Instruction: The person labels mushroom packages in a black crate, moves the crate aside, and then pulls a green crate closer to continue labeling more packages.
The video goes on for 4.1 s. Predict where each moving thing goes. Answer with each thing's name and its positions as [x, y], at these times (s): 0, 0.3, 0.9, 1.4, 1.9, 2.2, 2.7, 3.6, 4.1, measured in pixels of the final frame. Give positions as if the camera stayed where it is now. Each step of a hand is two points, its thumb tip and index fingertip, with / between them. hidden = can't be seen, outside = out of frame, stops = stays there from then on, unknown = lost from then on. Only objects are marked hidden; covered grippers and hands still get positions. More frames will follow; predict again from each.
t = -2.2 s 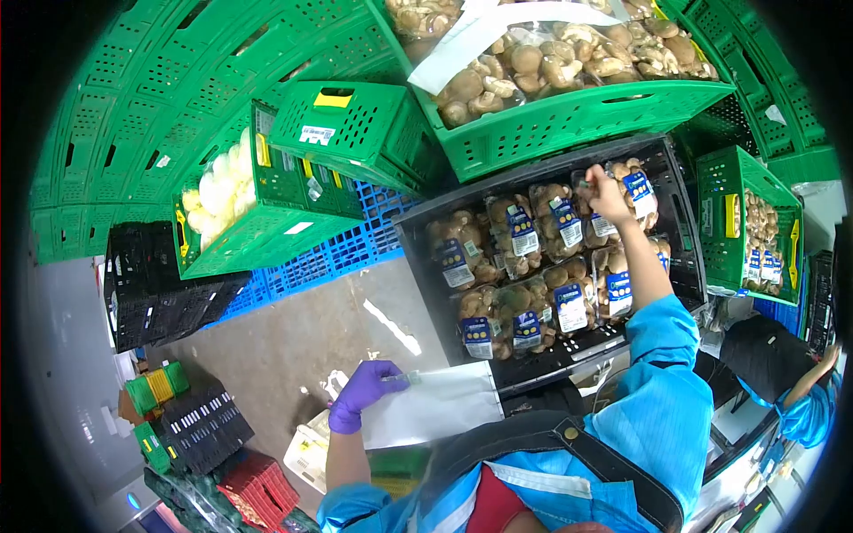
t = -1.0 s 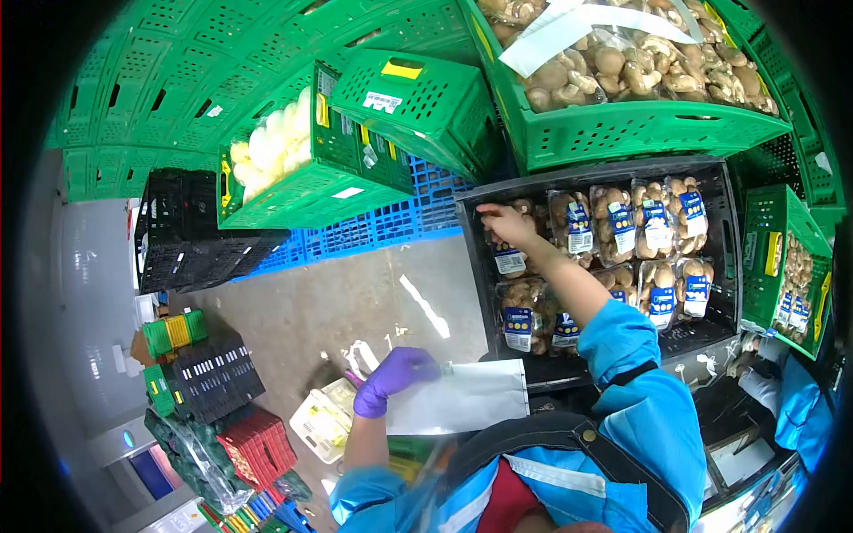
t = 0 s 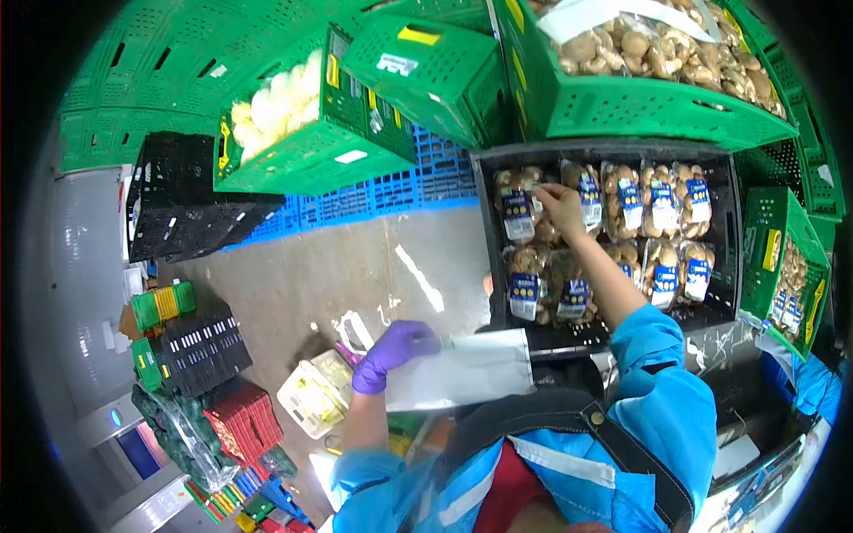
sheet of small green stickers: [460, 369] [456, 367] [434, 358] [447, 349] [504, 343] [508, 350] [522, 348] [484, 355] [487, 351]
left hand: [436, 349]/[435, 343] [435, 350]/[432, 344] [412, 341]/[413, 338] [429, 326]/[427, 321] [488, 315]/[494, 301] [504, 321]/[509, 311] [497, 319]/[501, 307] [444, 338]/[449, 329] [449, 336]/[453, 326]
right hand: [535, 191]/[537, 193] [529, 271]/[531, 278] [518, 273]/[525, 279] [519, 251]/[532, 267] [526, 327]/[528, 302] [524, 335]/[525, 310] [524, 326]/[536, 313] [576, 282]/[579, 286] [567, 282]/[579, 287]

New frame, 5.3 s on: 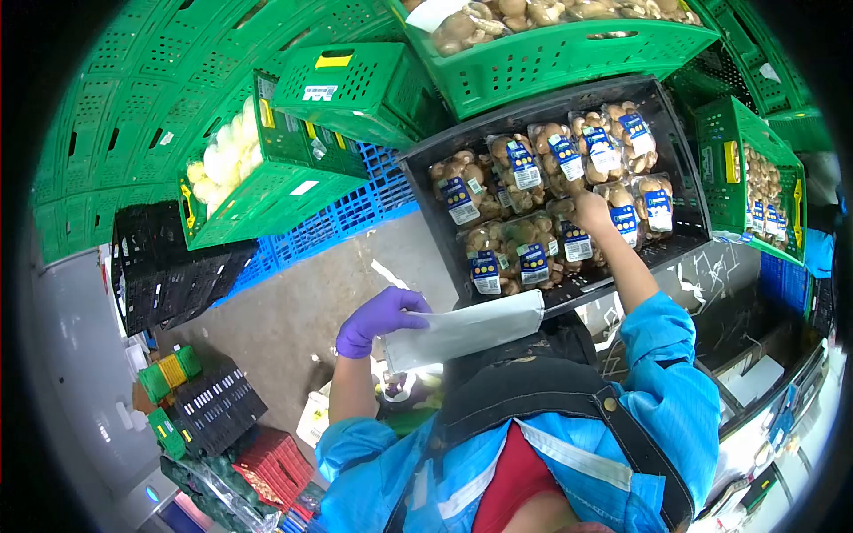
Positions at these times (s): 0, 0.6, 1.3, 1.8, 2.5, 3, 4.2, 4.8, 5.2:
sheet of small green stickers: [464, 330] [486, 325] [548, 271] [556, 248] [550, 256] [566, 235] [510, 250] [525, 299] [518, 295]
left hand: [425, 328]/[428, 320] [448, 321]/[450, 312] [485, 254]/[487, 220] [498, 285]/[521, 285] [490, 291]/[505, 277] [500, 258]/[505, 222] [508, 262]/[503, 252] [508, 262]/[504, 252] [512, 266]/[512, 250]
right hand: [574, 212]/[574, 196] [614, 206]/[617, 195] [585, 269]/[574, 243] [576, 297]/[548, 223] [547, 228]/[534, 194] [544, 262]/[549, 219] [524, 273]/[526, 254] [539, 283]/[535, 270] [530, 280]/[520, 262]

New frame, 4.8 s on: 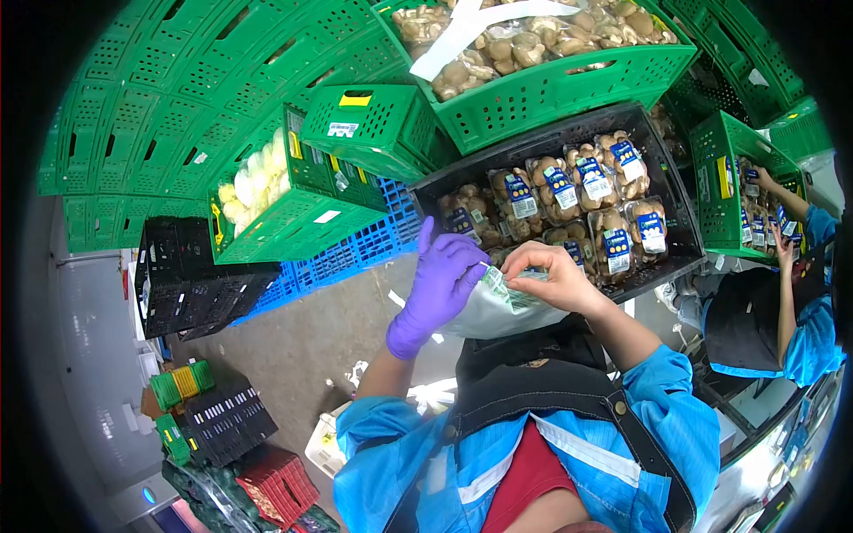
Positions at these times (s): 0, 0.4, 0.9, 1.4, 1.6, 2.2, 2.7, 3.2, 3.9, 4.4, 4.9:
sheet of small green stickers: [501, 301] [495, 298] [487, 297] [486, 280] [467, 250] [484, 236] [517, 308] [524, 303] [541, 305] [544, 295] [546, 289]
left hand: [486, 270]/[484, 262] [489, 273]/[489, 259] [485, 278]/[489, 267] [471, 284]/[481, 269] [451, 305]/[464, 283] [372, 273]/[382, 266] [469, 275]/[465, 277] [484, 260]/[478, 271] [468, 245]/[461, 268] [464, 242]/[459, 264] [445, 250]/[458, 269]
right hand: [512, 288]/[510, 277] [506, 286]/[498, 271] [506, 279]/[506, 275] [489, 305]/[476, 239] [498, 260]/[505, 191] [559, 223]/[563, 172] [484, 295]/[477, 262] [505, 275]/[494, 234] [643, 213]/[645, 188] [641, 174]/[650, 157] [617, 139]/[621, 134]

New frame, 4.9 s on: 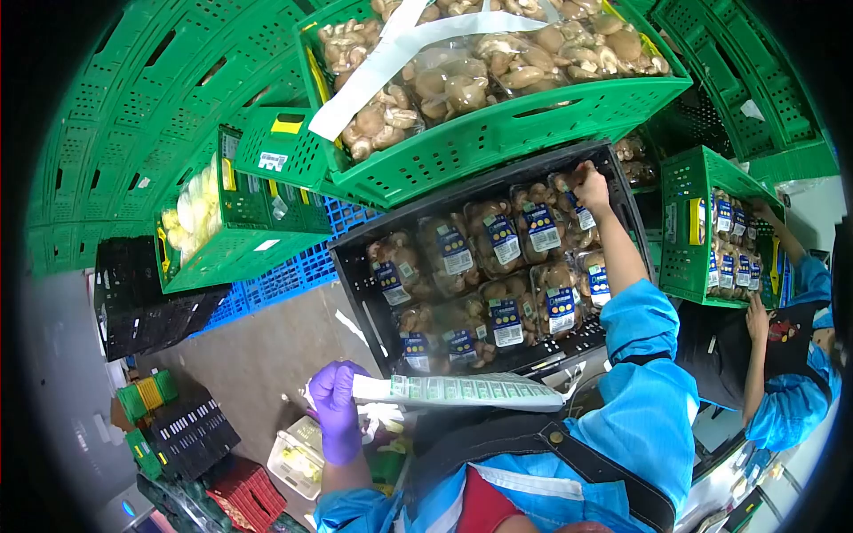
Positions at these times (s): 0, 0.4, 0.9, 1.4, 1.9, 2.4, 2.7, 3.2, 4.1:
sheet of small green stickers: [460, 392] [435, 402] [208, 6] [503, 36] stops
left hand: [344, 368]/[361, 381] [287, 380]/[314, 388] unknown
right hand: [575, 179]/[580, 173] [531, 234]/[521, 222] [607, 315]/[612, 270] [559, 364]/[561, 347] [633, 256]/[661, 242] [630, 246]/[639, 248] [620, 231]/[625, 239] [607, 209]/[611, 214] [603, 238]/[607, 225]

